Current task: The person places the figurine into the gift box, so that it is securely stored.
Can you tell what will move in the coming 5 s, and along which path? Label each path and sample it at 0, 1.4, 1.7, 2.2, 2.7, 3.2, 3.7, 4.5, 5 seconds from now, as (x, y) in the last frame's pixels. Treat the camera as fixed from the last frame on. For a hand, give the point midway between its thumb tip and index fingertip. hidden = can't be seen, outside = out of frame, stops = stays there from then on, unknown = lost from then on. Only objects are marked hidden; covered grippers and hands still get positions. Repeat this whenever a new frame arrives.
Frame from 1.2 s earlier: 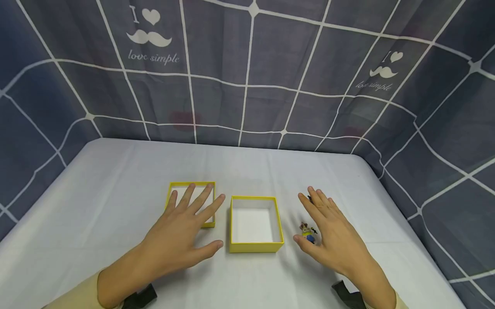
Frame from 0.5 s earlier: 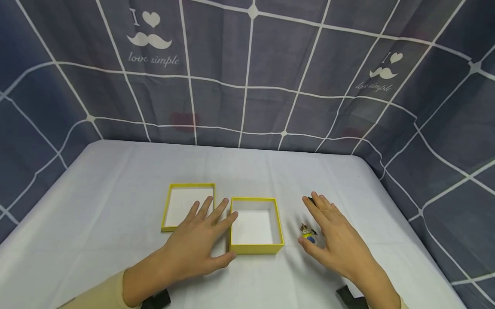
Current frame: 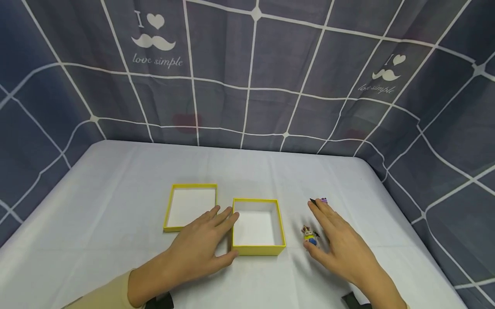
small figurine in yellow and blue clothes: (309, 236) (309, 236) (309, 236) (309, 242) (308, 245) (307, 234) (302, 226) (284, 220) (272, 223)
right hand: (307, 225) (312, 238) (309, 243) (306, 244) (306, 248) (304, 236) (298, 229) (282, 223) (268, 226)

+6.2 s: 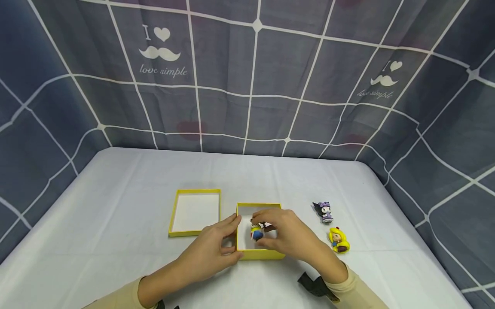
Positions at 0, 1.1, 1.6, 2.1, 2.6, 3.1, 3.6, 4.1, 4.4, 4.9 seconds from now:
small figurine in yellow and blue clothes: (257, 230) (250, 239) (248, 240) stops
right hand: (252, 237) (248, 244) (247, 245) (245, 246) (244, 247) (244, 248) (242, 247) (245, 246) (247, 244) (248, 239)

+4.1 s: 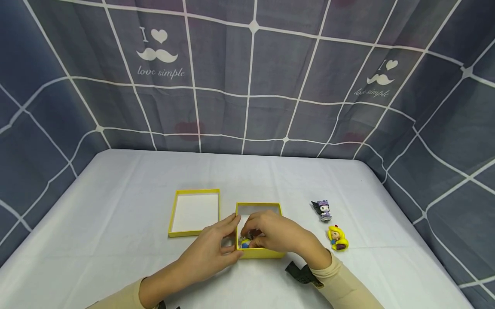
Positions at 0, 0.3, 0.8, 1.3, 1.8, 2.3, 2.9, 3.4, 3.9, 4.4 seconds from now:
right hand: (244, 245) (246, 243) (247, 238) (254, 234) (262, 226) (272, 217) (291, 210) (306, 206) (315, 205) (322, 207)

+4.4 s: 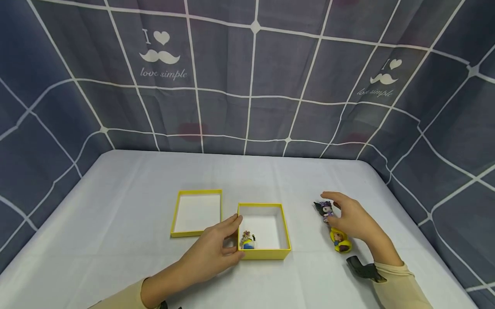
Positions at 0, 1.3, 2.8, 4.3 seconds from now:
purple and black Kuromi figurine: (326, 210) (326, 211) (304, 209) (267, 222)
right hand: (325, 208) (327, 213) (305, 212) (267, 224)

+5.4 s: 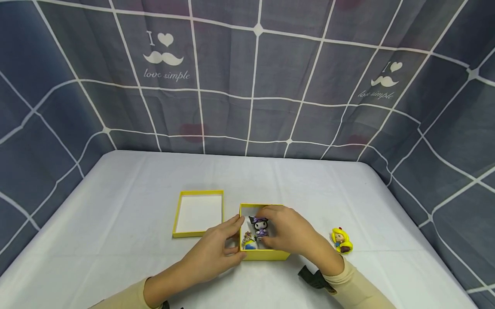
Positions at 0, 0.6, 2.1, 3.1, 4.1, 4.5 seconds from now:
right hand: (258, 231) (255, 232) (252, 231) (255, 232) (273, 228) (285, 227)

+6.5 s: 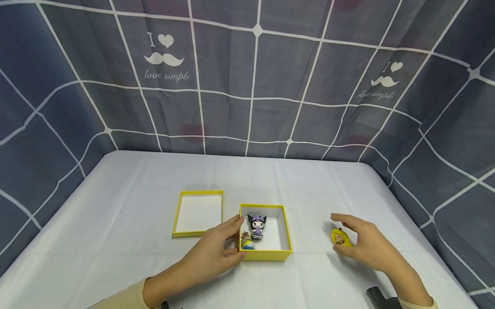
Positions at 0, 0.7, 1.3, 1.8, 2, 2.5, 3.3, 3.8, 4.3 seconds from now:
doll figurine with long yellow hair: (341, 239) (341, 240) (341, 240) (335, 239) (331, 238) (319, 238) (308, 230) (302, 224) (290, 226)
right hand: (333, 235) (337, 243) (339, 242) (333, 242) (329, 240) (318, 241) (305, 232) (300, 227) (286, 229)

